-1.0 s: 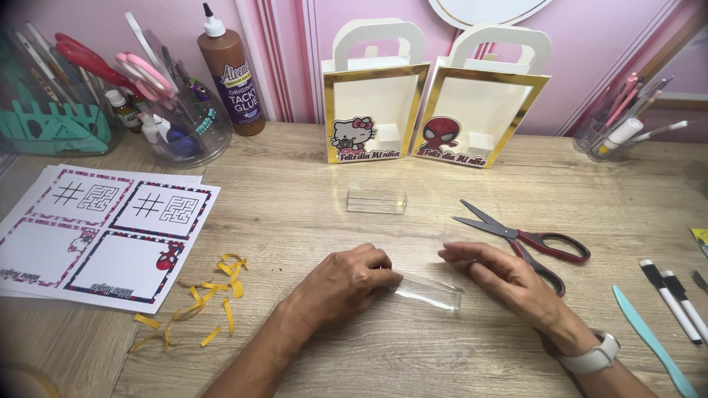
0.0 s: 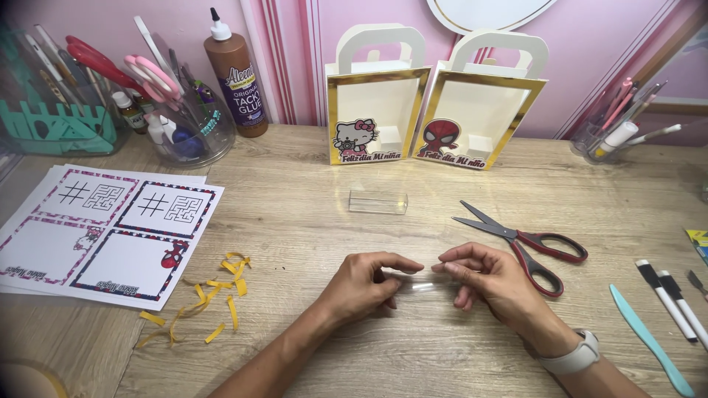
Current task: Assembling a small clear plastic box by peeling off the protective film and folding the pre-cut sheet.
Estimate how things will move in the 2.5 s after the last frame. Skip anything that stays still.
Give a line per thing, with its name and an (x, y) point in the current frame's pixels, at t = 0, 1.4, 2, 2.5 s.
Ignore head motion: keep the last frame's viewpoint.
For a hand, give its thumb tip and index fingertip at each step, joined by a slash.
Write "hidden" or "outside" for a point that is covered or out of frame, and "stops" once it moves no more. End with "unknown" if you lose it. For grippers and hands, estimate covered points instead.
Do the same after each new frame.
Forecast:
left hand: (394, 283)/(420, 270) (391, 310)/(413, 280) (405, 306)/(413, 295) (402, 294)/(395, 303)
right hand: (447, 268)/(442, 262) (468, 301)/(469, 273) (450, 291)/(441, 289) (446, 288)/(439, 288)

